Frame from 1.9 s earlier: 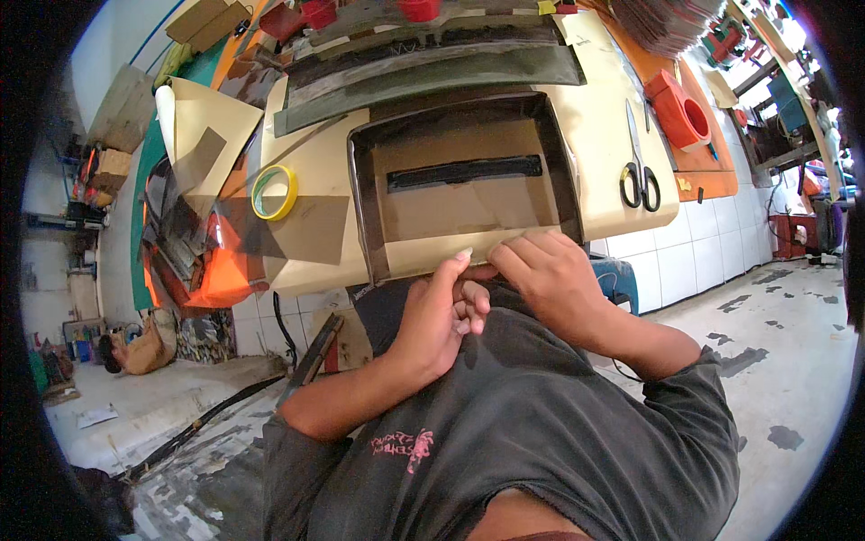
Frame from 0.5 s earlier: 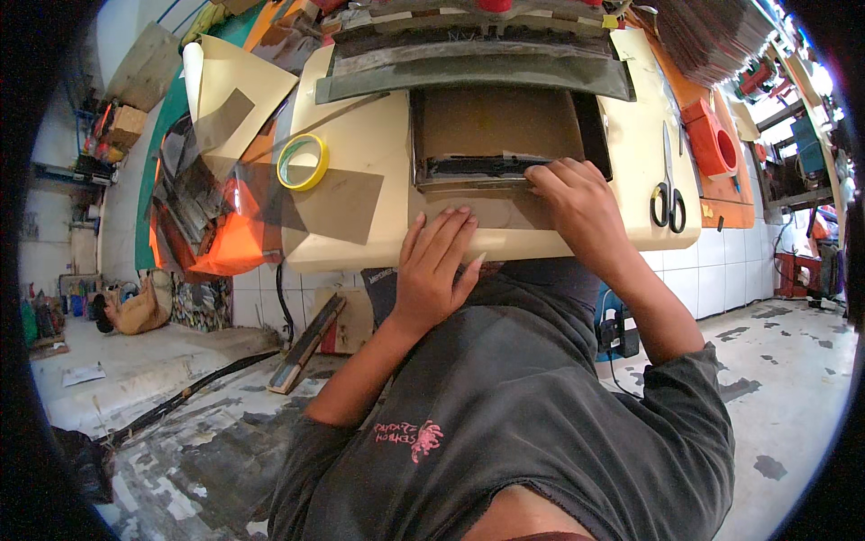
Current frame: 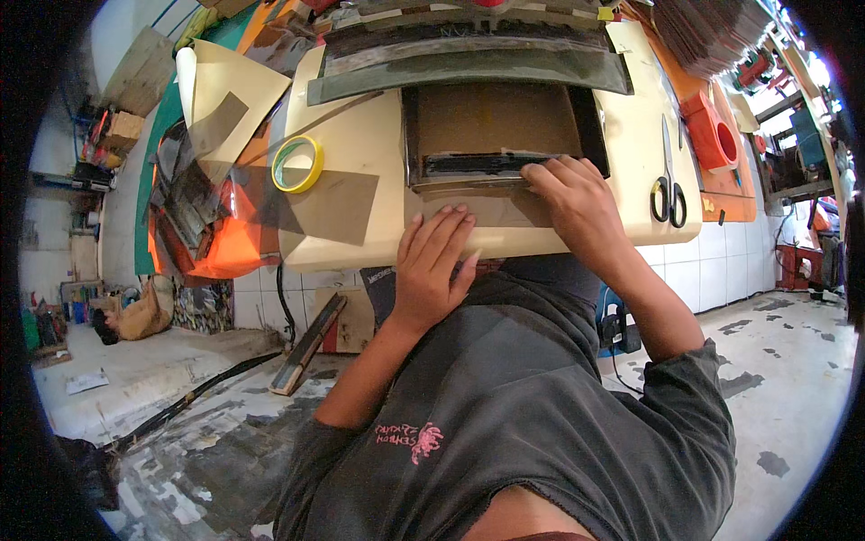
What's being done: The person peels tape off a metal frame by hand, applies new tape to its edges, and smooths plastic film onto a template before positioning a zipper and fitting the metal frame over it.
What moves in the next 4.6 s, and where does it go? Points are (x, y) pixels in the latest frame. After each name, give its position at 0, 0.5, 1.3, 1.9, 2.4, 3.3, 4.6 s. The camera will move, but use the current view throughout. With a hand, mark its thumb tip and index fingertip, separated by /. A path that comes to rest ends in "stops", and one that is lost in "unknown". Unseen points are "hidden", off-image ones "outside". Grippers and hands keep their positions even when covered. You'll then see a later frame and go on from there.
rectangular metal frame: (504, 134) (507, 137) (507, 139) (507, 139) (500, 139) (502, 139) (497, 160)
left hand: (473, 257)/(469, 217) (468, 255)/(467, 217) (422, 249)/(422, 221) (369, 166)/(374, 140) (352, 162)/(362, 139) (343, 131)/(357, 119) (394, 154)/(383, 120)
right hand: (542, 194)/(531, 173) (538, 194)/(530, 174) (632, 148)/(629, 143) (614, 145)/(602, 153) (626, 148)/(622, 140) (618, 146)/(612, 135) (606, 149)/(596, 130)

